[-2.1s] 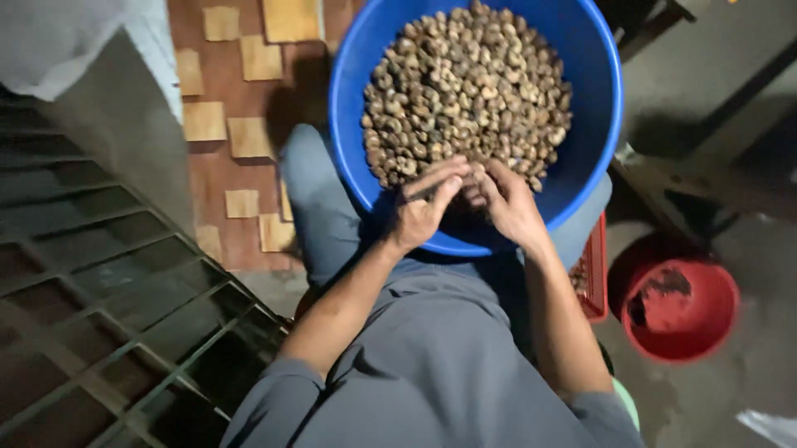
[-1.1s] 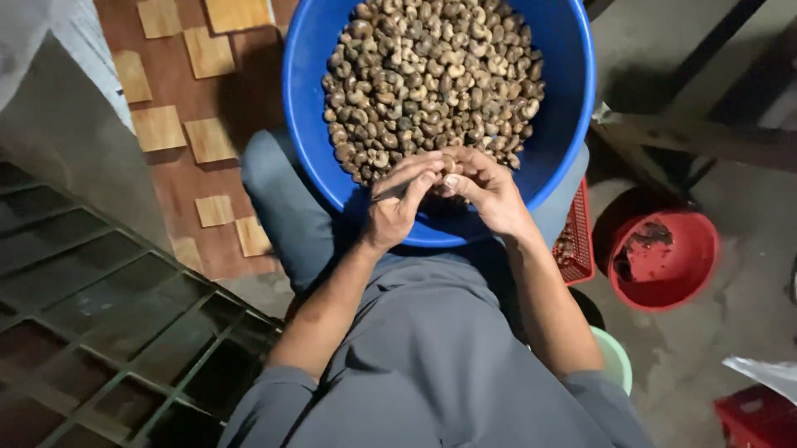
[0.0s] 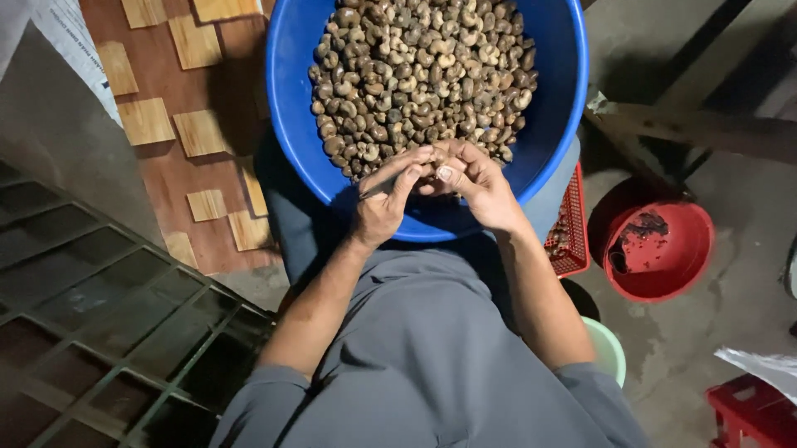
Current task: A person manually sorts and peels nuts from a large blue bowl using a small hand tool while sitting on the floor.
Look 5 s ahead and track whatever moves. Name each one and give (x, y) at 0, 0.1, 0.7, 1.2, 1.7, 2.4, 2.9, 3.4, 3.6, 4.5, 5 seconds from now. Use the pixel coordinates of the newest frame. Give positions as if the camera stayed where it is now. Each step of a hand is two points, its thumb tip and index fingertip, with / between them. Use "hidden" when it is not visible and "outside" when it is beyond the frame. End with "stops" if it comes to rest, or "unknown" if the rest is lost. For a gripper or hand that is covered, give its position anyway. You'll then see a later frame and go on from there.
right hand: (439, 170)/(431, 145) (440, 171)/(432, 145) (437, 177)/(433, 143) (439, 171)/(431, 143) (439, 171)/(434, 142) (434, 170)/(431, 144) (445, 158)/(442, 143) (445, 163)/(444, 147) (438, 168)/(441, 144) (432, 173)/(439, 149) (430, 175)/(438, 162)

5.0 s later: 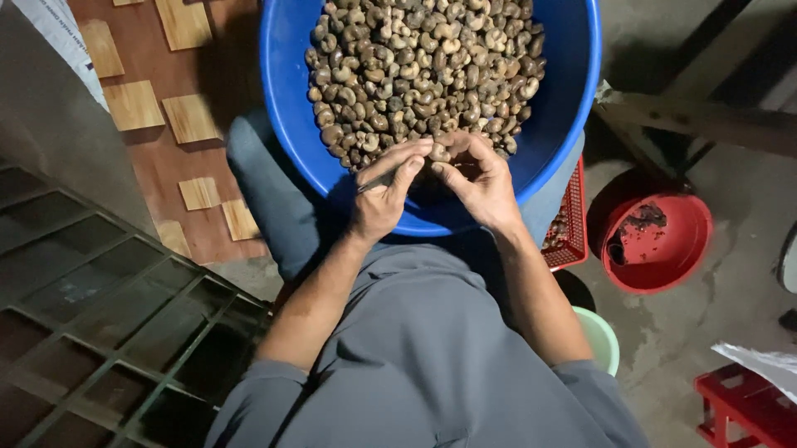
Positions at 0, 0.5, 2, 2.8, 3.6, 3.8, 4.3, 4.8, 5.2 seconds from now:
small dark peeling knife: (379, 182) (380, 180) (376, 171) (383, 169) (380, 163) (377, 171) stops
brown cashew nut: (440, 152) (442, 150) (600, 181) hidden hidden hidden hidden hidden hidden
left hand: (425, 158)/(436, 148) (423, 158)/(435, 149) (413, 151)/(427, 139) (419, 149)/(432, 139) (413, 146)/(422, 131) (414, 147)/(427, 129) (421, 155)/(437, 144) stops
right hand: (437, 165)/(446, 151) (438, 163)/(439, 145) (596, 188)/(597, 187) (580, 242)/(590, 230) (459, 142)/(466, 134) (453, 145)/(454, 131) (442, 155)/(447, 138) stops

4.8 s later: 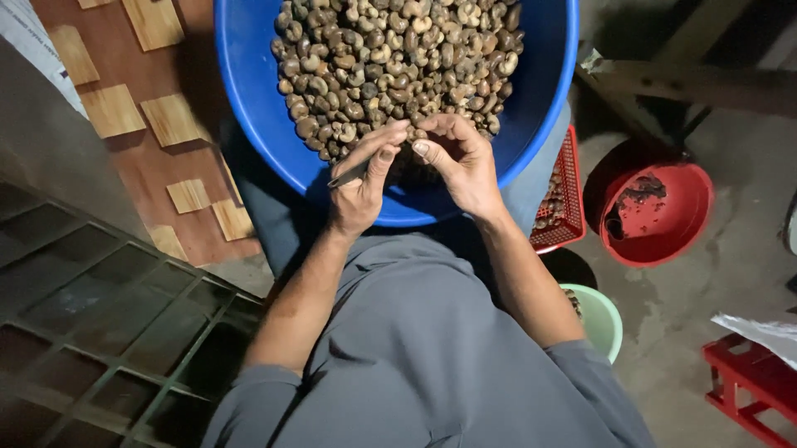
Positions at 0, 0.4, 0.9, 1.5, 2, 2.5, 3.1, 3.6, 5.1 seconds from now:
right hand: (419, 145)/(423, 124) (420, 143)/(422, 122) (424, 143)/(426, 122) (420, 141)/(417, 122) (414, 151)/(416, 125) (412, 149)/(414, 123) (419, 146)/(425, 124) (415, 152)/(422, 126) (411, 154)/(426, 102)

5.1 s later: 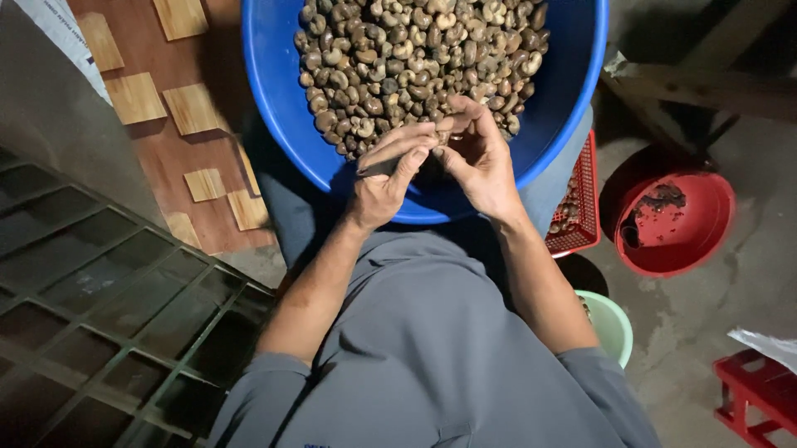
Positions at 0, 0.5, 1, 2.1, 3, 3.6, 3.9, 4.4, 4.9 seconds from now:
small dark peeling knife: (380, 168) (368, 159) (374, 157) (369, 148) (366, 158) stops
brown cashew nut: (441, 139) (471, 123) hidden hidden hidden hidden hidden hidden hidden
left hand: (423, 145)/(437, 137) (406, 135)/(423, 128) (408, 139)/(425, 126) (401, 130)/(407, 118) (410, 136)/(422, 123) stops
right hand: (431, 149)/(449, 97) (471, 133)/(477, 106) (571, 238)/(570, 243) (457, 138)/(450, 109) (428, 139)/(433, 117) (429, 139)/(434, 121) (430, 138)/(434, 121) (431, 134)/(433, 118) (435, 133)/(434, 113)

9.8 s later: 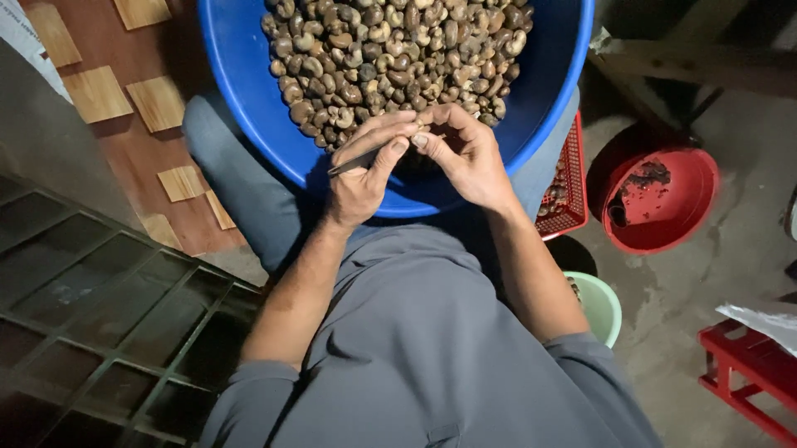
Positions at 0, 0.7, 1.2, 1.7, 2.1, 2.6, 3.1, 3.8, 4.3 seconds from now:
tan cashew nut: (422, 127) (417, 128) (418, 121) (411, 124) (414, 126) (416, 122) (421, 129) (565, 155) hidden
right hand: (416, 136)/(418, 121) (419, 137)/(425, 122) (421, 132)/(420, 116) (423, 133)/(418, 122) (416, 137)/(416, 119) (415, 137)/(416, 119) (423, 139)/(419, 117) (568, 164)/(568, 146) (563, 315)/(572, 318)

